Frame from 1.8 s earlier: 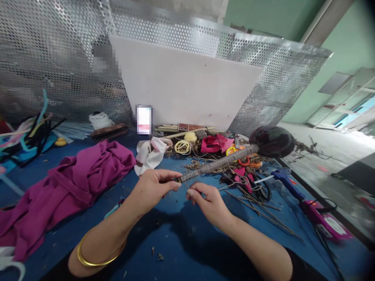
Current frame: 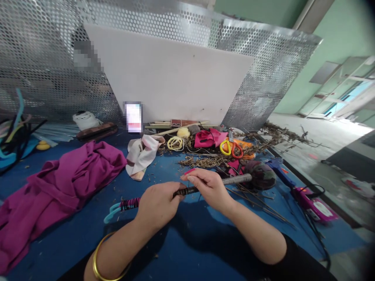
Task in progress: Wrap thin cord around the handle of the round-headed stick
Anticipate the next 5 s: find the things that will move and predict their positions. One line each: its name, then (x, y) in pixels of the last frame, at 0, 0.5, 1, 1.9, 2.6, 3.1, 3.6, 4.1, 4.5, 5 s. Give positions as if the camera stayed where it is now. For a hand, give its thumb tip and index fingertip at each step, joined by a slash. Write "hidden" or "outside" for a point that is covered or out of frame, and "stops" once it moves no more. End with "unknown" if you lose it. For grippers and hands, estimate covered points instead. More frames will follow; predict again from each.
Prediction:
round-headed stick with wrapped handle: (198, 188) (199, 189) (199, 188) (185, 162) (195, 164) (197, 166) (195, 171) (197, 171) (196, 177) (196, 187)
thin gray cord: (189, 184) (202, 197) (204, 196) (209, 160) (208, 169) (211, 181) (212, 186) (214, 190) (198, 210) (189, 182)
left hand: (179, 195)/(187, 190) (182, 194)/(187, 187) (182, 192)/(189, 190) (162, 173)/(170, 166) (165, 177)/(170, 170) (172, 182)/(176, 173) (176, 184)/(180, 177) (177, 184)/(180, 179) (177, 188)/(184, 185) (180, 191)/(188, 186)
right hand: (189, 177)/(182, 182) (190, 173)/(184, 178) (191, 172)/(186, 178) (240, 148)/(238, 155) (245, 144)/(244, 150) (177, 190)/(176, 181) (184, 208)/(177, 217) (176, 211)/(182, 221) (190, 189)/(185, 200) (191, 176)/(182, 177)

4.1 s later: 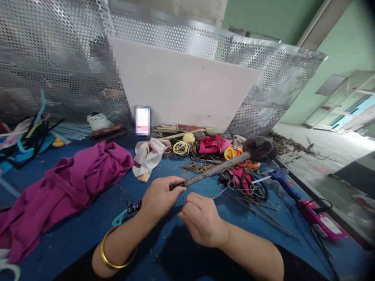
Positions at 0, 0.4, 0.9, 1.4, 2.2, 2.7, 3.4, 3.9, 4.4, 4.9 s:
round-headed stick with wrapped handle: (202, 176) (201, 182) (200, 192) (203, 192) (200, 187) (190, 172) (202, 170) (203, 174) (205, 177) (206, 179)
thin gray cord: (219, 195) (203, 214) (195, 186) (200, 183) (221, 193) (225, 161) (194, 187) (218, 190) stops
left hand: (183, 187)/(185, 183) (183, 191)/(189, 189) (185, 195)/(192, 190) (187, 196)/(192, 189) (183, 189)/(191, 186) (168, 178)/(175, 172) (181, 187)/(185, 179) (184, 188)/(188, 180) (185, 189)/(189, 182) (185, 191)/(189, 185)
right hand: (182, 213)/(187, 224) (196, 193)/(191, 204) (197, 181)/(188, 181) (195, 171)/(190, 173) (217, 168)/(212, 173) (268, 151)/(265, 153) (202, 174)/(196, 167) (195, 205)/(189, 215) (185, 216)/(191, 229) (184, 217)/(189, 230)

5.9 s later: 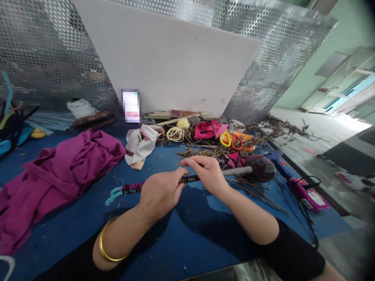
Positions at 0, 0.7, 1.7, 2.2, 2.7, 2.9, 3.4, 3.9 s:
round-headed stick with wrapped handle: (196, 178) (195, 175) (190, 156) (195, 157) (196, 162) (196, 162) (199, 164) (194, 174)
thin gray cord: (189, 173) (206, 181) (207, 160) (214, 175) (214, 169) (214, 169) (210, 171) (200, 192)
left hand: (181, 183)/(183, 178) (181, 179)/(187, 176) (164, 166)/(168, 161) (173, 171)/(177, 164) (178, 175)/(180, 168) (179, 179)/(184, 170) (177, 177)/(183, 170) (175, 181)/(183, 178)
right hand: (187, 161)/(181, 165) (197, 158)/(196, 167) (242, 142)/(242, 142) (176, 181)/(172, 173) (193, 174)/(190, 192) (189, 177)/(192, 194) (181, 192)/(185, 204) (188, 165)/(183, 172)

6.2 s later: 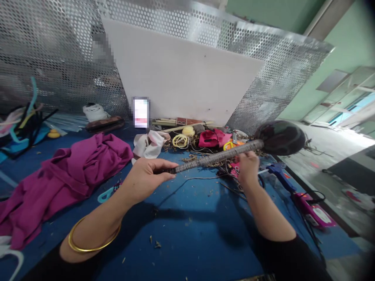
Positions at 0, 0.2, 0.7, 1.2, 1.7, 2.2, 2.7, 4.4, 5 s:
round-headed stick with wrapped handle: (199, 162) (201, 161) (203, 167) (206, 170) (203, 176) (199, 183) (199, 183) (190, 158) (214, 156)
thin gray cord: (196, 179) (215, 178) (220, 184) (218, 188) (229, 181) (192, 179) (193, 178) hidden (219, 165)
left hand: (176, 175)/(179, 167) (178, 176)/(181, 168) (181, 179)/(185, 172) (182, 181)/(187, 174) (183, 183)/(187, 181) (182, 187)/(185, 182) (185, 186)/(190, 182) (163, 166)/(166, 161) (183, 166)/(185, 161)
right hand: (233, 148)/(230, 153) (183, 181)/(182, 172) (191, 193)/(185, 206) (180, 207)/(187, 219) (193, 181)/(187, 193) (191, 173)/(182, 178) (194, 165)/(187, 171) unknown

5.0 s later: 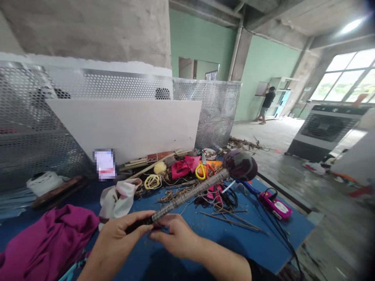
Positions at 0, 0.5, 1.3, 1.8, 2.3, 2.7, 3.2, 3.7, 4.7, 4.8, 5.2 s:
round-headed stick with wrapped handle: (182, 198) (176, 204) (178, 214) (178, 221) (179, 221) (179, 221) (178, 217) (177, 221) stops
thin gray cord: (189, 205) (188, 221) (190, 223) (163, 220) (167, 214) (167, 214) (166, 221) (166, 218) stops
left hand: (153, 224)/(156, 214) (155, 225)/(160, 216) (159, 230)/(165, 222) (160, 233)/(166, 226) (162, 233)/(166, 222) (162, 233)/(166, 225) (162, 233)/(168, 224) (160, 233)/(166, 227) stops
right hand: (148, 234)/(147, 232) (162, 240)/(154, 265) (160, 243)/(158, 262) (163, 205)/(161, 220) (162, 198)/(161, 208) (163, 196)/(163, 209) (165, 208)/(168, 224) (163, 202)/(163, 216) (159, 204)/(157, 217) (159, 207)/(157, 220) (162, 201)/(159, 213)

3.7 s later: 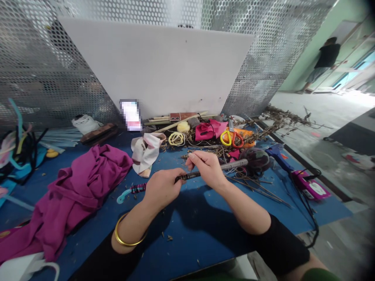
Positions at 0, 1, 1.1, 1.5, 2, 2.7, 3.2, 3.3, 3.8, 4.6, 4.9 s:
round-headed stick with wrapped handle: (198, 174) (197, 174) (197, 174) (197, 174) (200, 173) (185, 157) (186, 154) (189, 150) (192, 154) (199, 159) (201, 167)
thin gray cord: (191, 169) (188, 168) (188, 168) (189, 168) (191, 167) (214, 157) (206, 158) (207, 157) (186, 191) (211, 178) (214, 178)
left hand: (182, 180)/(187, 176) (182, 180)/(186, 176) (182, 180)/(186, 176) (182, 180)/(186, 176) (186, 176)/(190, 174) (163, 164)/(168, 160) (154, 167)/(158, 159) (157, 167)/(160, 159) (171, 170)/(175, 163) (179, 172)/(184, 165) (180, 176)/(187, 170)
right hand: (189, 154)/(188, 167) (186, 156)/(182, 167) (186, 158)/(182, 169) (188, 154)/(184, 164) (188, 150)/(187, 158) (236, 140)/(235, 148) (249, 132)/(245, 136) (239, 136)/(237, 137) (182, 179)/(181, 185) (179, 196)/(183, 207) (183, 188)/(183, 199)

